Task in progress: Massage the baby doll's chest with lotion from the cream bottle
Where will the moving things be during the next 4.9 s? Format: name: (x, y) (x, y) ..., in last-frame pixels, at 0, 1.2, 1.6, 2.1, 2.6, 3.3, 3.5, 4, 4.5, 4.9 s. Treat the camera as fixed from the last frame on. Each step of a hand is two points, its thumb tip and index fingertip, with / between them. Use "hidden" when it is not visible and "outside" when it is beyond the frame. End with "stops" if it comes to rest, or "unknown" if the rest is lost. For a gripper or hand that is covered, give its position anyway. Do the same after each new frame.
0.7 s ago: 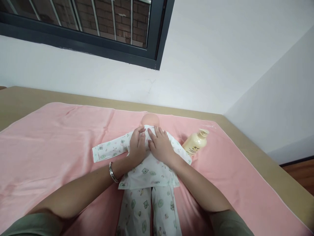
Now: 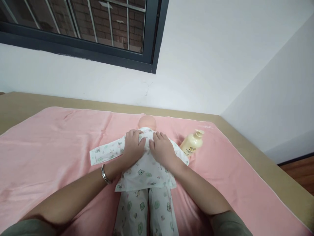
left hand: (143, 138)/(143, 134) (143, 137)/(143, 131) (144, 140)/(144, 133) (146, 141)/(146, 133) (146, 144)/(145, 133) (143, 139)/(142, 131) (144, 139)/(141, 131) (143, 138)/(144, 132) (147, 141)/(147, 133) (148, 144)/(147, 134)

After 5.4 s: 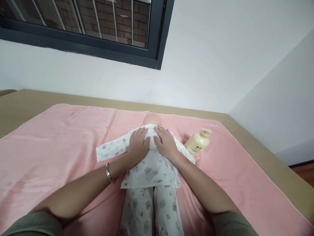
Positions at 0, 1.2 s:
left hand: (148, 137)/(149, 129) (141, 135)/(139, 125)
right hand: (155, 135)/(153, 128) (148, 143)/(148, 130)

